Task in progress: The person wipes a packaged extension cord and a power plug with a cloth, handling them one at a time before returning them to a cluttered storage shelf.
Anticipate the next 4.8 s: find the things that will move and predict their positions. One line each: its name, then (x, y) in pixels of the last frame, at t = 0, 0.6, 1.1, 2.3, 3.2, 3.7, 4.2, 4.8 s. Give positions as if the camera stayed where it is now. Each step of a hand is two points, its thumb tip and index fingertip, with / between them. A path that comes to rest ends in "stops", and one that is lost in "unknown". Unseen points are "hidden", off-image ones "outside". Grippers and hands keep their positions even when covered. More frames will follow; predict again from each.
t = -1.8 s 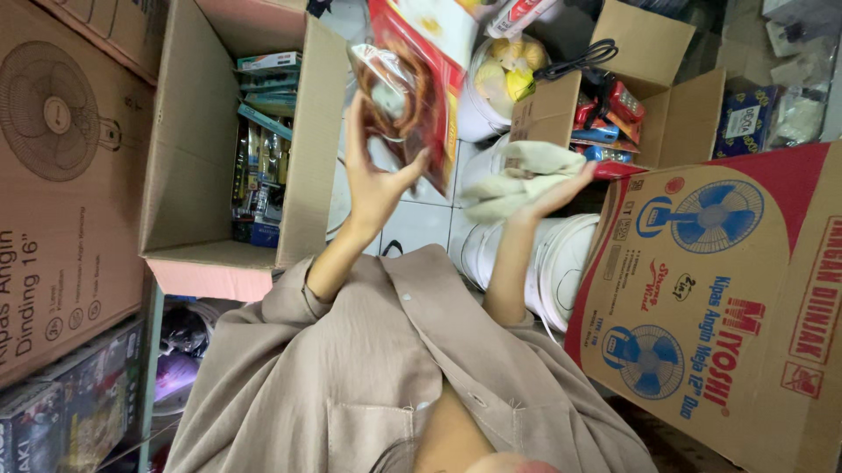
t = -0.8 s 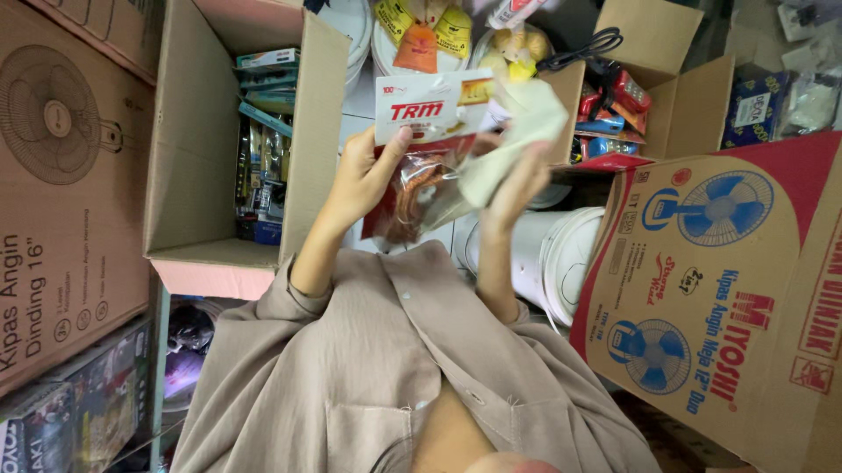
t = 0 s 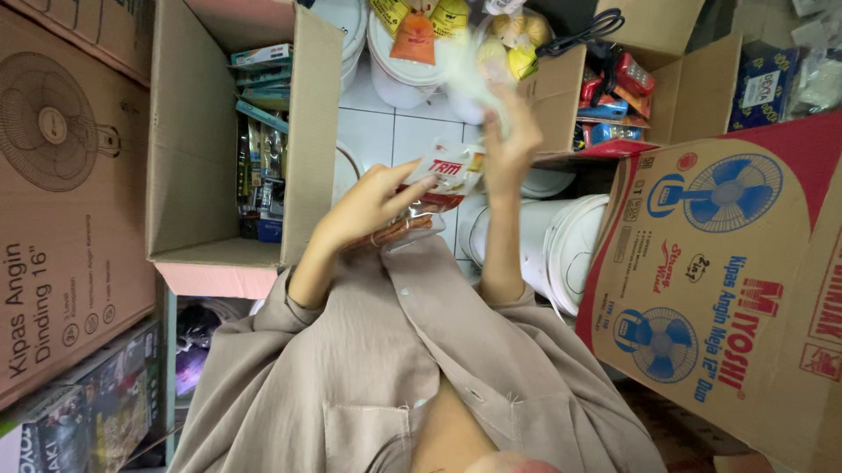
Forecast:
TRM packaged extension cord: (428, 197) (435, 209) (457, 204) outside outside outside outside outside
pale green wiping cloth: (474, 76) (471, 131) (512, 120) outside outside outside outside outside
left hand: (425, 187)/(431, 175) (417, 200)/(427, 193) (434, 191)/(438, 183) outside outside outside outside outside
right hand: (488, 108)/(496, 90) (497, 141)/(483, 138) (498, 187)/(499, 168) outside outside outside outside outside

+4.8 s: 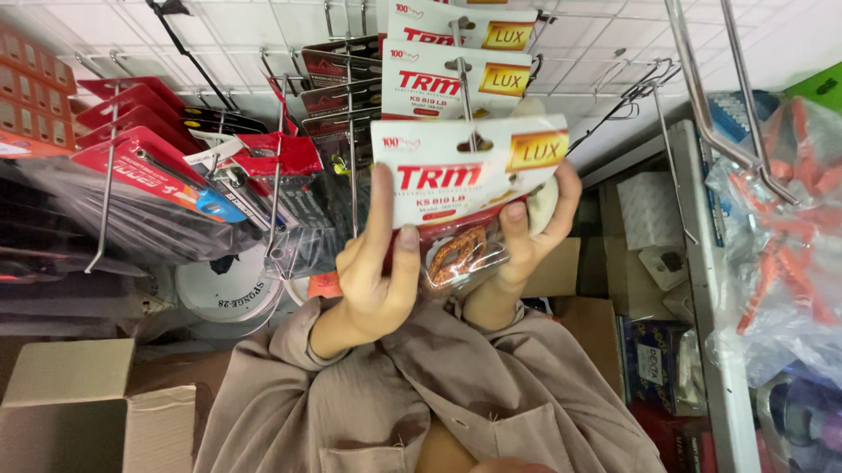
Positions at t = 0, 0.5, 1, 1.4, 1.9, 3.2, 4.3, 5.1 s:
TRM packaged extension cord: (467, 197) (438, 272) (436, 211) (436, 207) (440, 196) (451, 139) (517, 166) (517, 166)
pale green wiping cloth: (541, 197) (545, 221) (524, 208) (525, 205) (513, 190) (535, 137) (491, 314) outside
left hand: (407, 226)/(374, 170) (392, 281)/(374, 257) (382, 237)/(350, 188) (380, 234)/(348, 180) (407, 252)/(391, 202) (453, 231)/(397, 158) (369, 294)/(353, 251) outside
right hand: (516, 209)/(558, 160) (481, 273)/(525, 273) (492, 223)/(522, 194) (491, 214)/(522, 182) (484, 189)/(511, 164) (494, 152)/(524, 129) (464, 316)/(482, 300) outside

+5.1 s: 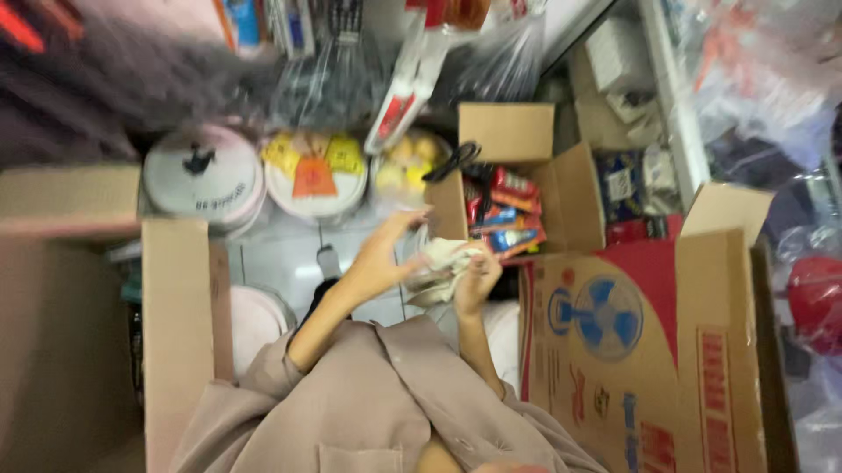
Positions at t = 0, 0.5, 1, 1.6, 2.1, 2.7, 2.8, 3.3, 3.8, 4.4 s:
pale green wiping cloth: (445, 268) (399, 294) (307, 346) (328, 314) (321, 302) (325, 298) (325, 299) (337, 303) (348, 290) (306, 285)
white bundled cord with plug: hidden hidden hidden (178, 309) (178, 309) (194, 263) (200, 264) (177, 246) (122, 205) (235, 319)
left hand: (426, 260)/(423, 213) (361, 328)/(358, 305) (286, 364)/(281, 342) (259, 319)/(251, 318) (162, 259)/(165, 261) (218, 280)/(203, 273) (222, 284)/(208, 282) (220, 266)/(213, 273) (157, 233)/(180, 245) (292, 329)/(289, 326)
right hand: (481, 257)/(460, 255) (454, 288)/(427, 276) (338, 354)/(316, 336) (353, 284)/(316, 288) (327, 279)/(316, 286) (328, 273)/(318, 285) (328, 272)/(319, 285) (347, 277)/(334, 288) (390, 267)/(340, 261) (285, 293)/(289, 280)

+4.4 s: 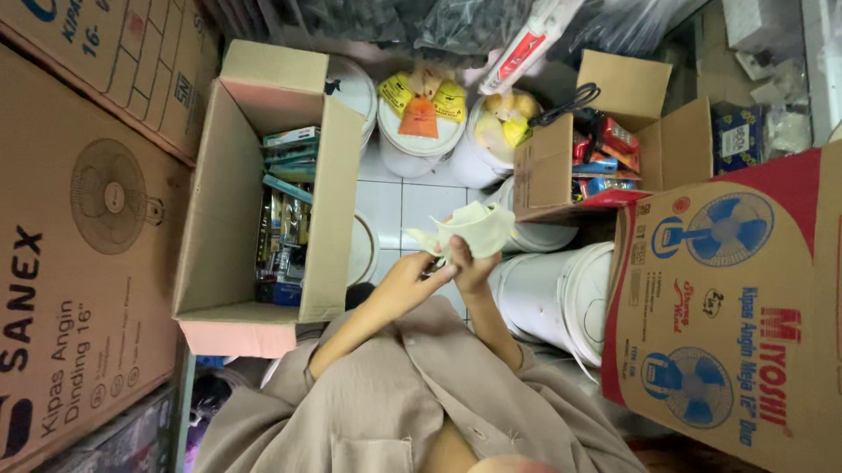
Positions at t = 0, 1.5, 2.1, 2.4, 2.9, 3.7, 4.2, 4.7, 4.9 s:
pale green wiping cloth: (476, 230) (449, 235) (448, 253) (444, 238) (444, 272) (451, 239) (454, 222) (468, 194) (455, 207)
white bundled cord with plug: (434, 250) (422, 225) (418, 229) (424, 217) (431, 238) (446, 265) (418, 226) (437, 232) (434, 242)
left hand: (454, 271)/(441, 268) (423, 239)/(428, 219) (428, 227)/(420, 216) (428, 226)/(421, 222) (426, 222)/(434, 231) (441, 241)/(409, 211) (403, 222)/(433, 217) (442, 245)/(441, 211) (440, 251)/(443, 236)
right hand: (456, 234)/(456, 222) (429, 250)/(438, 220) (487, 204)/(454, 208) (454, 233)/(434, 219) (458, 219)/(433, 228) (469, 247)/(426, 233) (446, 232)/(446, 222) (461, 210)/(457, 191) (441, 226)/(437, 223)

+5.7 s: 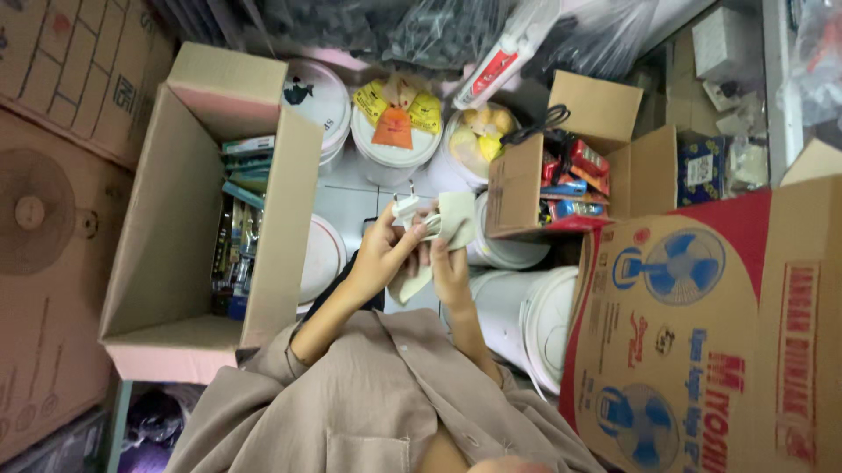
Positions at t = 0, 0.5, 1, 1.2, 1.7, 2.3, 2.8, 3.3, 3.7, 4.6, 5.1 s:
pale green wiping cloth: (447, 230) (524, 143) (450, 78) (420, 51) outside outside outside outside outside (439, 119) (431, 127)
white bundled cord with plug: (416, 218) (451, 124) (420, 11) outside outside hidden outside outside outside hidden hidden
left hand: (420, 230)/(422, 214) (468, 134)/(465, 116) (433, 23)/(424, 12) outside outside unknown
right hand: (439, 236)/(435, 209) (570, 139)/(524, 120) (442, 79)/(433, 46) (417, 51)/(408, 18) outside outside outside outside outside (445, 106)/(434, 108) (436, 118)/(425, 123)

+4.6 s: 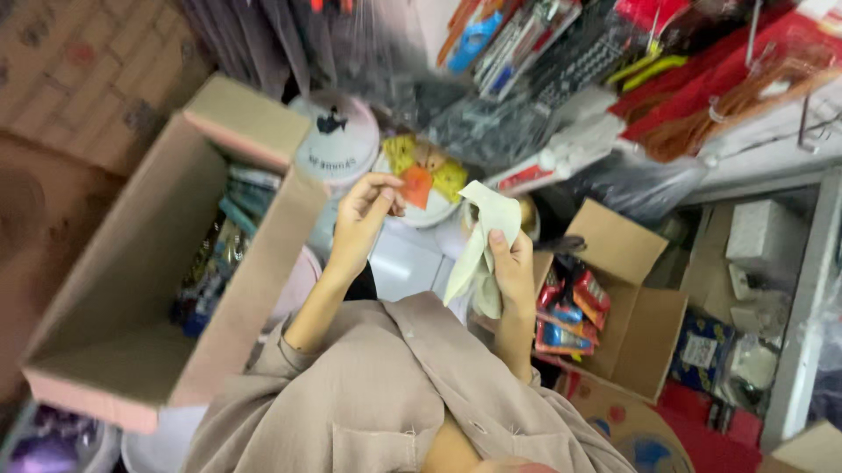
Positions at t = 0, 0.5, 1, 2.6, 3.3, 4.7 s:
pale green wiping cloth: (484, 236) (474, 242) (449, 229) (396, 227) (418, 221) (424, 266)
white bundled cord with plug: hidden hidden hidden (252, 161) (390, 210) (433, 244)
left hand: (391, 189)/(399, 183) (412, 246)/(422, 241) (305, 216)/(309, 206) (262, 159)/(255, 154) (382, 211)/(382, 203) (415, 236)/(417, 231)
right hand: (494, 229)/(481, 223) (482, 239)/(469, 234) (459, 220)/(449, 218) (412, 214)/(406, 213) (396, 228)/(416, 195) (436, 256)/(442, 238)

